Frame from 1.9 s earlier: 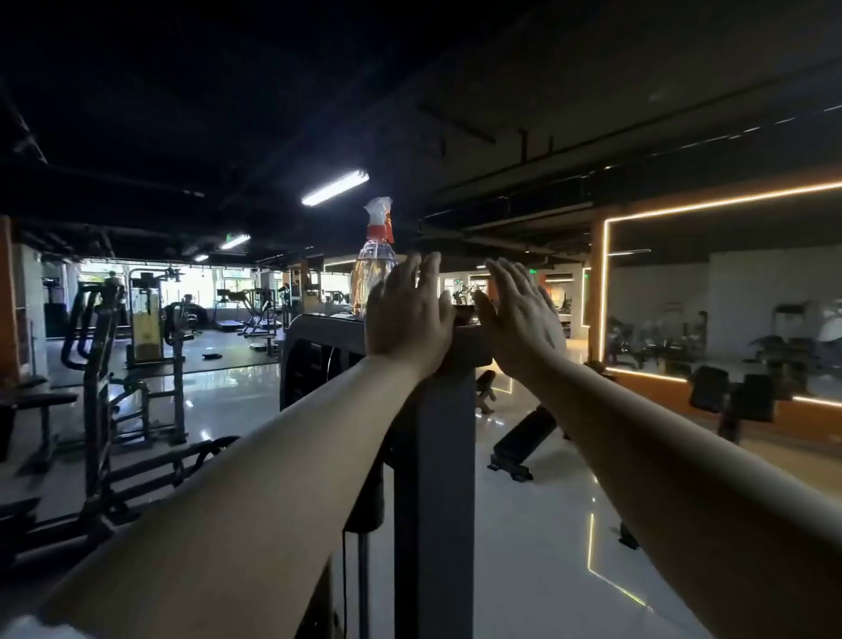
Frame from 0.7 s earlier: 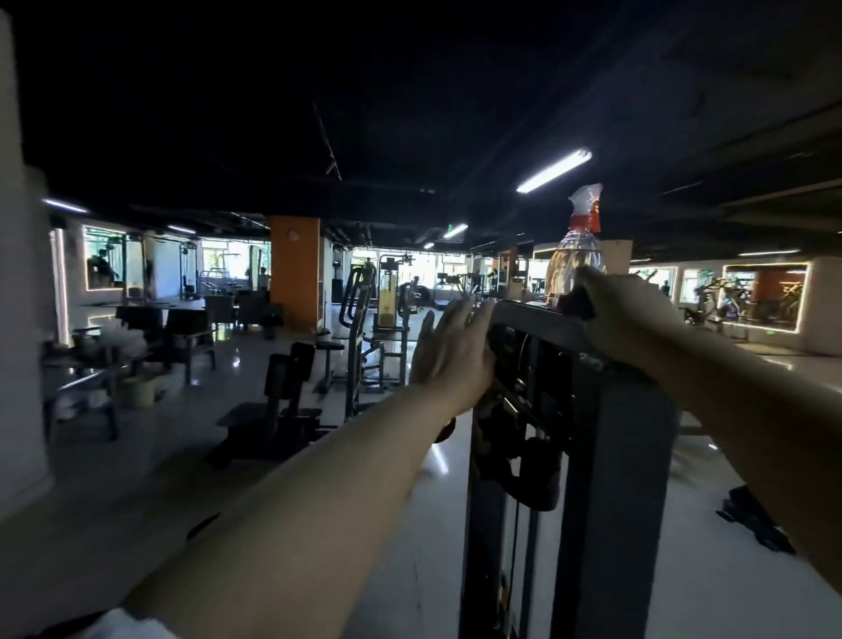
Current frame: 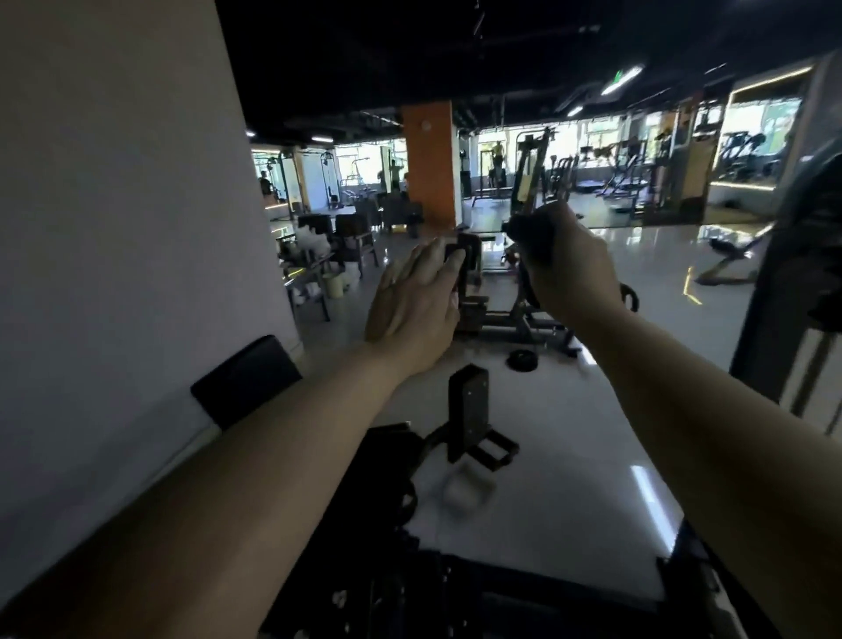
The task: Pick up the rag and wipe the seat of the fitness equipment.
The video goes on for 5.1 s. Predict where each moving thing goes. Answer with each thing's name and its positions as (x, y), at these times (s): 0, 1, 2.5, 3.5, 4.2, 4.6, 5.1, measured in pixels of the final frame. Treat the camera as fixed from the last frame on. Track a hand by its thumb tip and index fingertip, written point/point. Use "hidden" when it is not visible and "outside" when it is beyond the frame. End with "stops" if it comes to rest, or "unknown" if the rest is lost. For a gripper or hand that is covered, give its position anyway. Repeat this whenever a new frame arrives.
small dark rag: (530, 237) (293, 296) (379, 449) (402, 474) (402, 445) (388, 515) (406, 440)
left hand: (450, 288)/(457, 240) (245, 326)/(252, 298) (333, 465)/(341, 452) (350, 487)/(350, 476) (351, 489)/(353, 483) stops
right hand: (521, 234)/(532, 214) (292, 298)/(302, 285) (362, 441)/(371, 442) (371, 470)/(395, 455) (384, 447)/(391, 431) (356, 501)/(374, 499) (389, 440)/(401, 427)

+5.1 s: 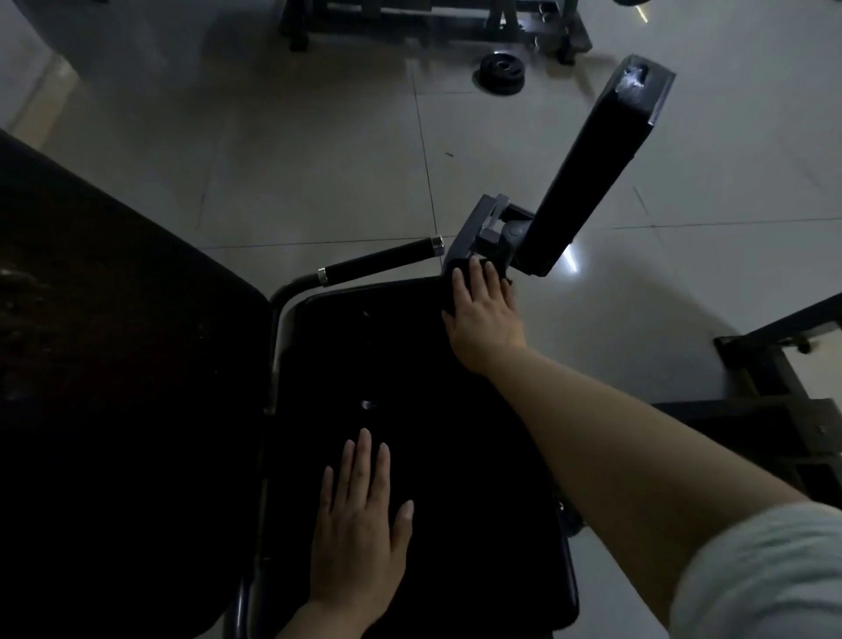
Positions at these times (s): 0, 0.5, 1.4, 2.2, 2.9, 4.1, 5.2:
small dark rag: (471, 292) (493, 441) (502, 522) (489, 522) (488, 497) (484, 531) (442, 416)
left hand: (405, 491)/(380, 446) (407, 491)/(382, 443) (405, 495)/(381, 445) (402, 497)/(380, 440) (402, 495)/(381, 441) (394, 494)/(380, 444) (352, 494)/(325, 446)
right hand: (444, 307)/(458, 265) (459, 493)/(456, 439) (464, 574)/(464, 519) (451, 576)/(456, 505) (447, 553)/(449, 481) (457, 600)/(447, 532) (429, 457)/(411, 419)

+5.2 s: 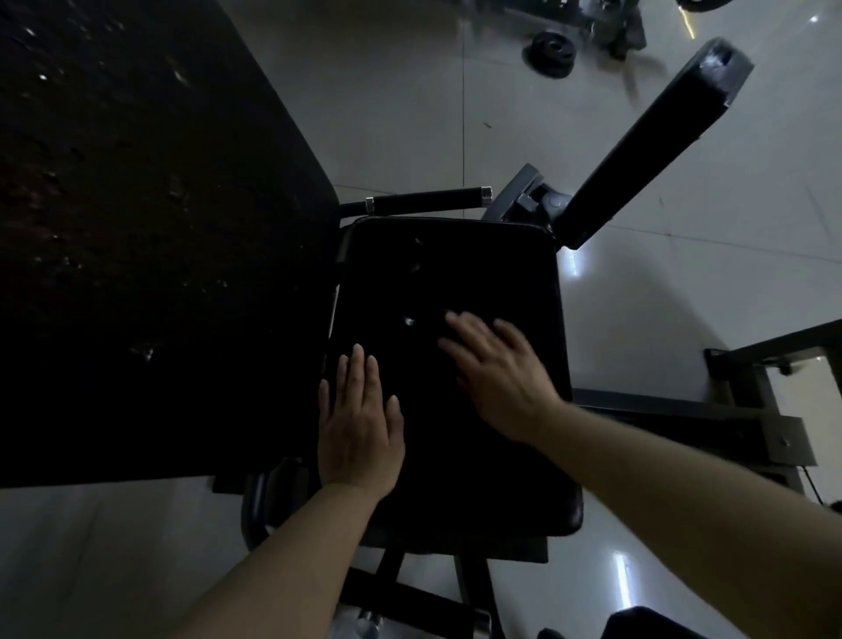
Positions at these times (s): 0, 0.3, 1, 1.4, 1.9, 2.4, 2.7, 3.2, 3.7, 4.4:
small dark rag: (479, 345) (464, 236) (464, 387) (447, 368) (464, 390) (457, 350) (447, 428) (452, 354) (419, 356) (414, 228)
left hand: (392, 394)/(366, 353) (390, 395)/(367, 353) (389, 397)/(376, 360) (386, 393)/(374, 357) (387, 398)/(378, 360) (387, 399)/(378, 361) (386, 399)/(379, 360) (406, 392)/(394, 351) (449, 390)/(419, 338) (449, 240)/(434, 211)
right hand: (462, 379)/(447, 344) (449, 253)/(447, 210) (461, 422)/(435, 375) (432, 414)/(422, 359) (451, 422)/(439, 372) (433, 380)/(435, 327) (429, 481)/(425, 424) (438, 397)/(447, 347) (510, 398)/(526, 344) (476, 384)/(493, 348)

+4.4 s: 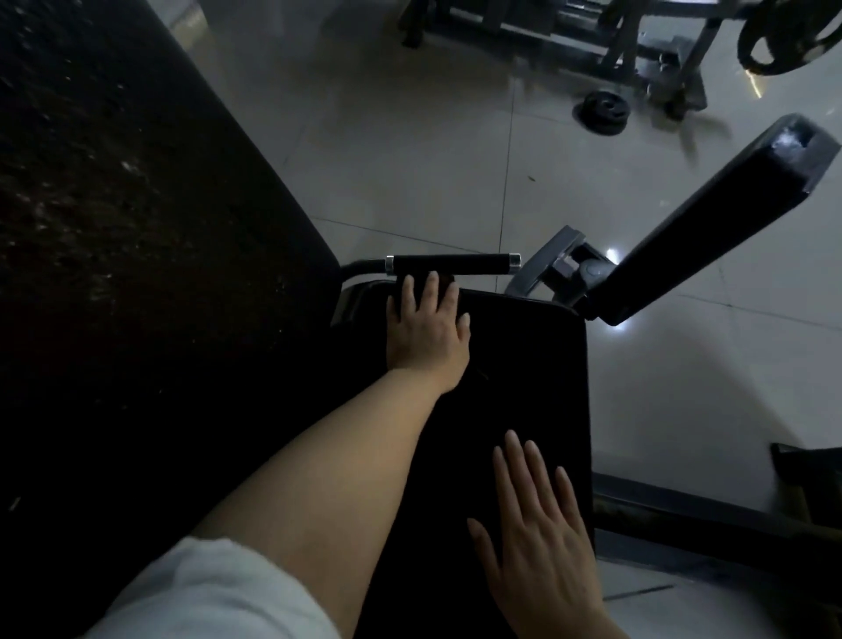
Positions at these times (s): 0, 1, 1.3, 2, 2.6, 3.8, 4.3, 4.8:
small dark rag: (428, 298) (392, 300) (390, 292) (362, 499) (389, 472) (376, 591) (361, 443) (362, 420)
left hand: (464, 314)/(452, 280) (426, 315)/(419, 281) (420, 307)/(418, 275) (398, 532)/(397, 471) (420, 502)/(418, 445) (409, 638)/(423, 571) (399, 465)/(394, 411) (397, 438)/(395, 391)
right hand: (475, 496)/(502, 447) (485, 481)/(509, 409) (487, 475)/(509, 407) (482, 488)/(512, 416) (476, 509)/(512, 438) (484, 513)/(509, 441) (487, 520)/(509, 441) (481, 508)/(508, 438)

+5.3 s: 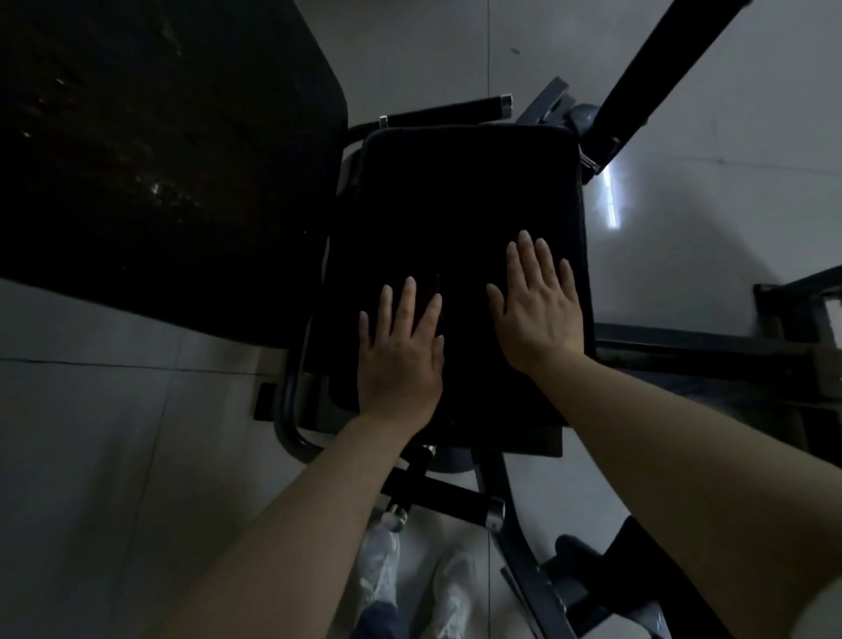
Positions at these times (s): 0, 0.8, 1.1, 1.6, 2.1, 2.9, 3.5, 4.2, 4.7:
small dark rag: (408, 319) (414, 344) (399, 228) (372, 157) (371, 220) (359, 346) (425, 397) (482, 360) (523, 371)
left hand: (439, 335)/(434, 296) (444, 368)/(441, 326) (427, 239)/(421, 203) (389, 140)/(362, 131) (387, 212)/(357, 191) (387, 347)/(359, 314) (462, 424)/(457, 369) (505, 365)/(484, 312) (454, 285)/(443, 239)
right hand: (495, 282)/(517, 239) (492, 311)/(513, 265) (485, 311)/(503, 264) (483, 311)/(501, 276) (482, 311)/(502, 264) (485, 316)/(501, 267) (494, 314)/(498, 269) (536, 306)/(523, 274) (464, 390)/(502, 338)

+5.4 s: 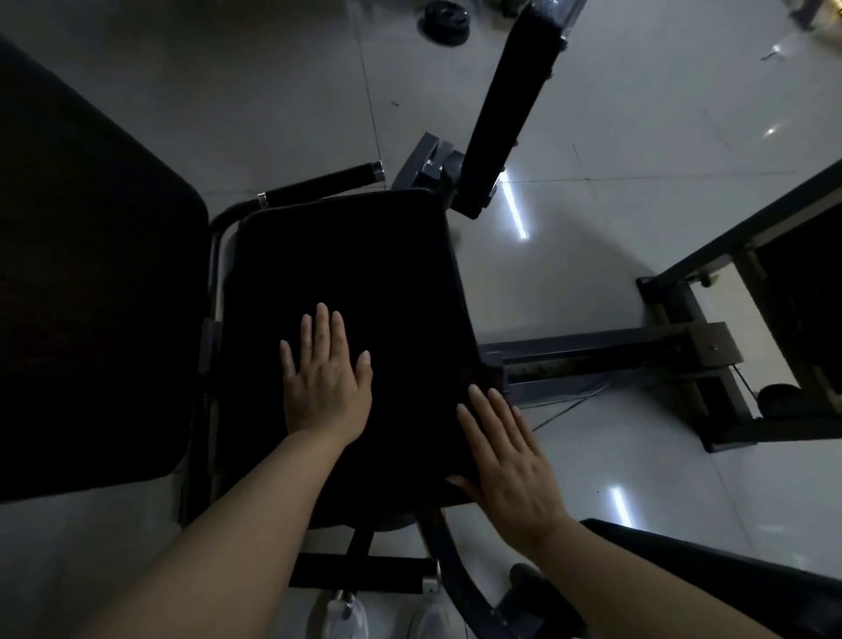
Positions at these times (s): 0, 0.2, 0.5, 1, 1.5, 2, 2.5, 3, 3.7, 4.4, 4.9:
small dark rag: (487, 411) (481, 362) (456, 268) (447, 231) (473, 361) (454, 281) (458, 318) (417, 197) (380, 195) (251, 222) (254, 215)
left hand: (363, 350)/(332, 309) (363, 349)/(330, 308) (363, 350)/(328, 316) (360, 350)/(329, 316) (361, 351)/(332, 310) (359, 347)/(337, 306) (359, 349)/(336, 307) (363, 352)/(341, 316) (333, 309)/(295, 282) (329, 320)/(297, 294) (332, 329)/(304, 307)
right hand: (446, 460)/(460, 402) (437, 394)/(475, 345) (417, 294)/(437, 254) (410, 257)/(426, 217) (416, 409)/(442, 354) (403, 312)/(419, 264) (406, 358)/(425, 309) (382, 217)/(393, 180) (340, 219)/(354, 178) (235, 247)/(214, 222) (231, 235)/(216, 212)

